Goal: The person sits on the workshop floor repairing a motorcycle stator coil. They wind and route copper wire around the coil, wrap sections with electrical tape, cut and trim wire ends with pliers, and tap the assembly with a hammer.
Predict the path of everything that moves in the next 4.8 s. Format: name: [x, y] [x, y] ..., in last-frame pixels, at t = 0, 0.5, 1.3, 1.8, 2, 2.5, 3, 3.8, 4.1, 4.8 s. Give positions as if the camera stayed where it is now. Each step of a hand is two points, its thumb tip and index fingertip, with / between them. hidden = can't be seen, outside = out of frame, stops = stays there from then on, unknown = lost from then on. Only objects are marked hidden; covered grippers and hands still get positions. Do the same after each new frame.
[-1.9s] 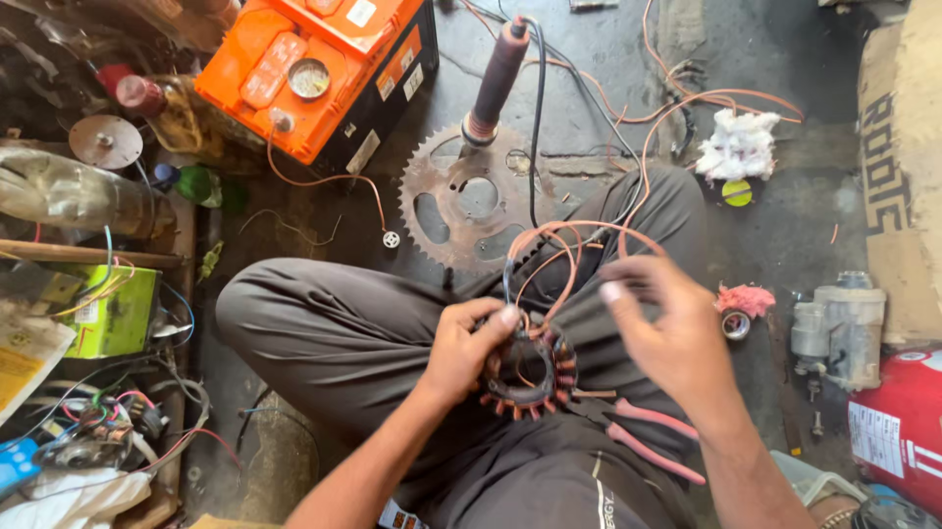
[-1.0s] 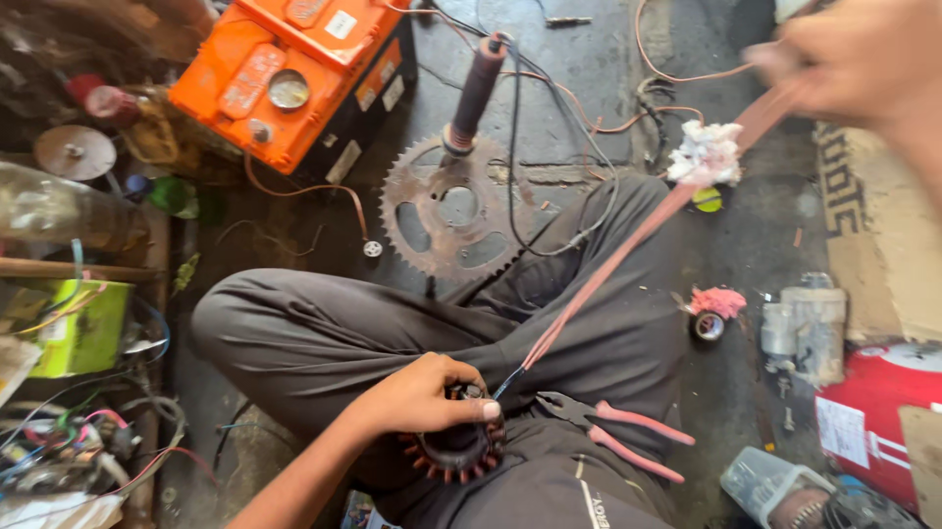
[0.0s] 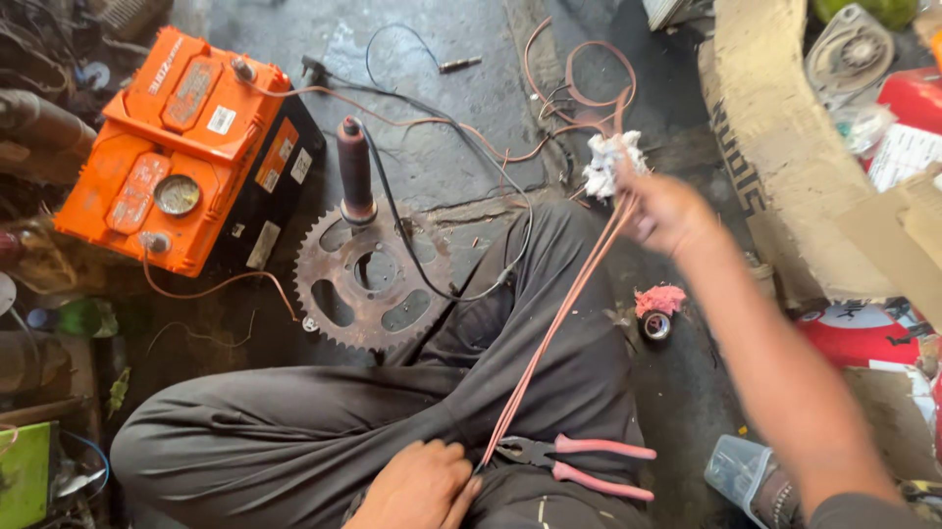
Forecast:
round copper-wound stator coil: [410, 493] [404, 497] hidden hidden hidden hidden hidden [438, 461] stops
bundle of orange lead wires: [577, 287] [595, 294] [637, 273] [660, 163] [634, 166] [615, 161] [640, 168] [655, 199] [706, 155] [655, 151]
left hand: [474, 491]/[451, 492] [487, 461]/[467, 457] [579, 314]/[585, 348] [697, 107]/[712, 140] [700, 76]/[721, 105] outside outside/[839, 4] [667, 197]/[668, 223] [796, 78]/[791, 101] [788, 44]/[780, 80]
right hand: [610, 163]/[614, 183] [679, 91]/[677, 116] [726, 198]/[710, 195] [717, 159]/[720, 131] [522, 331]/[502, 325] [493, 339]/[475, 339] [632, 201]/[580, 203] [767, 92]/[728, 91] [820, 58]/[778, 45] [630, 364]/[632, 355]

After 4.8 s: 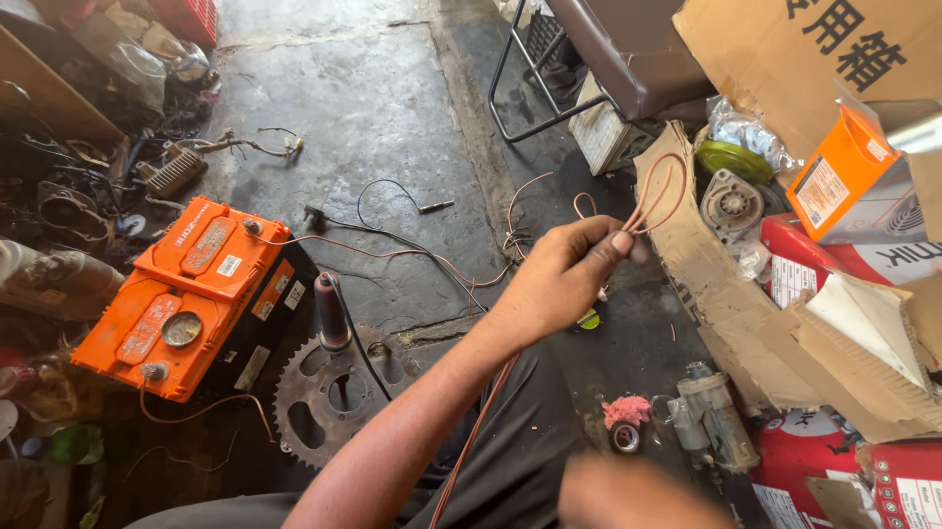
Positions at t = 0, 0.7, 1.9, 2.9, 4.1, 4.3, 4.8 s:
bundle of orange lead wires: [552, 309] [541, 309] [541, 363] [503, 403] [489, 414] [489, 386] [488, 407]
pink-handled pliers: hidden hidden [714, 353] [691, 350] [656, 395] [655, 413] [625, 418]
left hand: [627, 238]/[635, 257] [616, 237]/[616, 268] [683, 308]/[676, 323] [669, 309]/[669, 326] [617, 307]/[568, 243] [505, 474]/[498, 462] outside
right hand: [584, 491]/[587, 481] outside [703, 444]/[709, 428] [669, 419]/[673, 384] [650, 420]/[642, 399] [651, 437]/[660, 414] [633, 420]/[643, 404]

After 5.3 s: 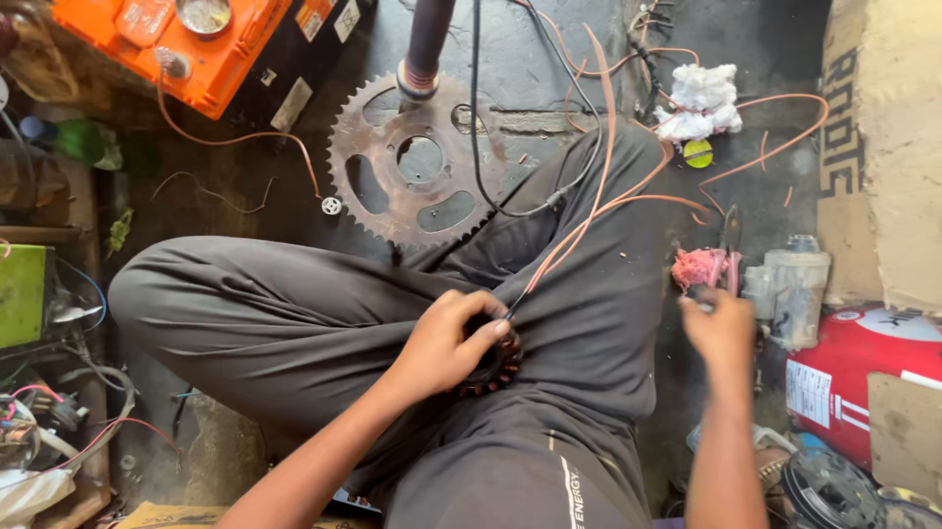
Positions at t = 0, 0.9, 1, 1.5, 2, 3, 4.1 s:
round copper-wound stator coil: [480, 353] [461, 349] [460, 350] [464, 349] [470, 347] [468, 350] [473, 340]
bundle of orange lead wires: [596, 215] [574, 216] [573, 215] [583, 221] [599, 238] [582, 234] [592, 243]
black electrical tape roll: [701, 298] [533, 337] [531, 338] [567, 314] [522, 317] [533, 329] [529, 337]
left hand: [503, 327]/[500, 317] [499, 328]/[501, 323] [492, 318]/[493, 316] [481, 308]/[484, 291] [502, 316]/[498, 303] [496, 319]/[492, 315] [508, 334]/[501, 284]
right hand: [683, 295]/[702, 285] [553, 358]/[538, 346] [551, 362]/[540, 350] [562, 337]/[563, 322] [532, 335]/[529, 324] [547, 345]/[537, 330] [552, 340]/[529, 344]

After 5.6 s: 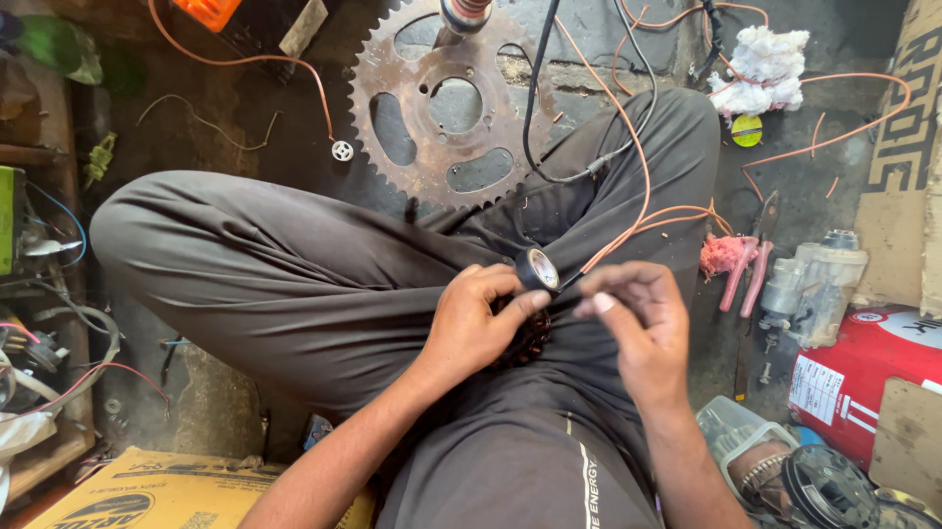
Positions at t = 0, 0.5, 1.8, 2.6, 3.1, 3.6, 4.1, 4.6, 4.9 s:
round copper-wound stator coil: [509, 326] [506, 326] [496, 338] [494, 334] [493, 338] [481, 342] [455, 372] [463, 353] [465, 354]
bundle of orange lead wires: [639, 223] [643, 231] [665, 256] [661, 261] [656, 263] [675, 289] [714, 311] [722, 301] [687, 313]
black electrical tape roll: [537, 270] [562, 296] [584, 317] [603, 325] [571, 291] [574, 313] [561, 339] [569, 350] [574, 363]
left hand: [544, 303]/[523, 304] [549, 320]/[533, 302] [569, 337]/[563, 310] [567, 326]/[565, 302] [573, 309]/[557, 314] [580, 337]/[564, 337] [562, 355]/[538, 337] [559, 348]/[563, 328] [556, 348]/[559, 329]
right hand: [601, 298]/[610, 279] [577, 317]/[573, 301] [625, 337]/[595, 308] [614, 336]/[602, 327] [620, 306]/[632, 284] [616, 355]/[629, 324] [658, 380]/[636, 346] [673, 333]/[663, 303] [606, 370]/[589, 336]

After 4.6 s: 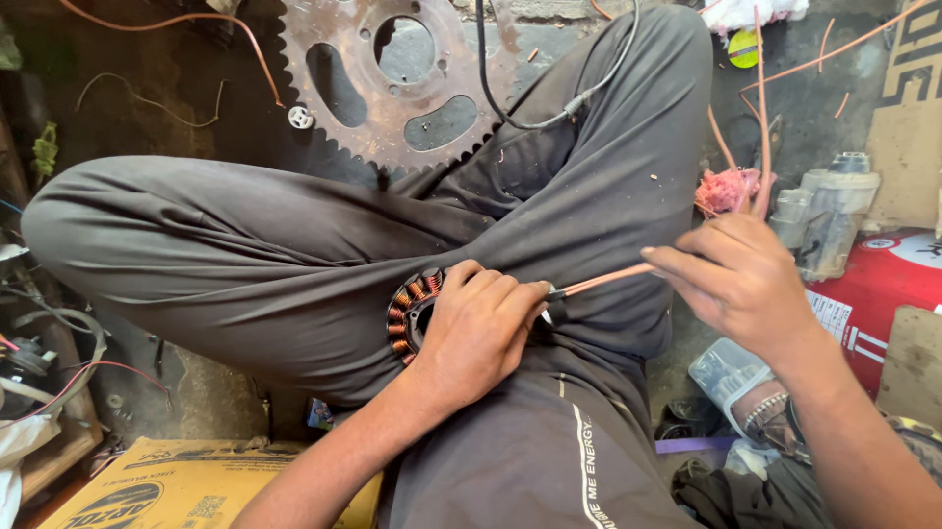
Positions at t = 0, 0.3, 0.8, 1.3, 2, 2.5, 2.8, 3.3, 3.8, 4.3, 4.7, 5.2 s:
round copper-wound stator coil: [440, 322] [443, 322] [445, 325] [437, 322] [432, 323] [435, 329] [430, 325] [431, 331] [430, 325] [431, 327] [398, 350] [326, 404]
bundle of orange lead wires: [714, 242] [676, 259] [684, 264] [673, 267] [679, 263] [690, 260] [679, 264] [692, 259] [682, 272] [704, 255] [675, 288] [623, 291]
black electrical tape roll: [552, 309] [560, 322] [567, 283] [550, 334] [559, 320] [556, 287] [561, 331] [564, 296] [569, 358] [564, 297] [541, 411] [443, 326]
left hand: [542, 308]/[545, 286] [538, 308]/[541, 287] [550, 330]/[548, 299] [528, 319]/[535, 300] [537, 325]/[540, 295] [546, 344]/[559, 304] [537, 328]/[540, 304] [548, 352]/[560, 317] [537, 333]/[543, 316] [545, 339]/[556, 302] [494, 383]/[500, 370] [444, 394]/[423, 370]
right hand: [664, 281]/[652, 249] [594, 325]/[573, 292] [580, 280]/[568, 251] [572, 335]/[551, 318] [583, 322]/[566, 301] [580, 279]/[575, 246] [592, 333]/[571, 312] [583, 283]/[581, 243] [588, 349]/[574, 329] [595, 288]/[594, 253] [538, 397]/[531, 369] [459, 316]/[440, 279]

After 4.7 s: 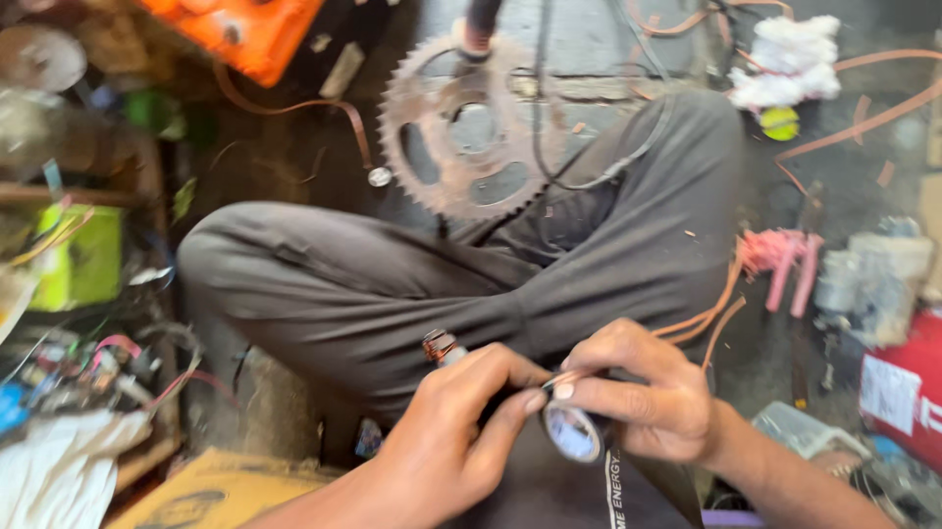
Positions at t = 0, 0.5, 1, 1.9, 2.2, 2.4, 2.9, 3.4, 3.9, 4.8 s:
round copper-wound stator coil: [453, 364] [386, 415] [384, 403] [394, 402] [400, 406] stops
bundle of orange lead wires: [695, 325] [652, 331] [647, 315] [659, 310] [675, 308] [672, 300] [689, 301] [679, 302] [691, 295] [698, 287]
black electrical tape roll: [574, 431] [489, 356] [525, 379] [536, 388] [552, 337] [545, 326] [575, 350] [560, 374] [556, 329] [558, 330]
left hand: [533, 400]/[539, 389] [488, 416]/[471, 392] [490, 372]/[497, 343] [503, 370]/[508, 354] [523, 385]/[514, 369] [525, 375]/[523, 346] [526, 373]/[524, 358] [531, 365]/[531, 348] [545, 383]/[549, 339] [539, 367]/[549, 329]
right hand: [573, 420]/[566, 389] [505, 348]/[490, 314] [550, 379]/[520, 366] [565, 382]/[531, 362] [563, 328]/[545, 299] [561, 320]/[548, 285] [579, 340]/[555, 308] [588, 373]/[556, 353] [575, 316]/[561, 285] [593, 328]/[577, 303]

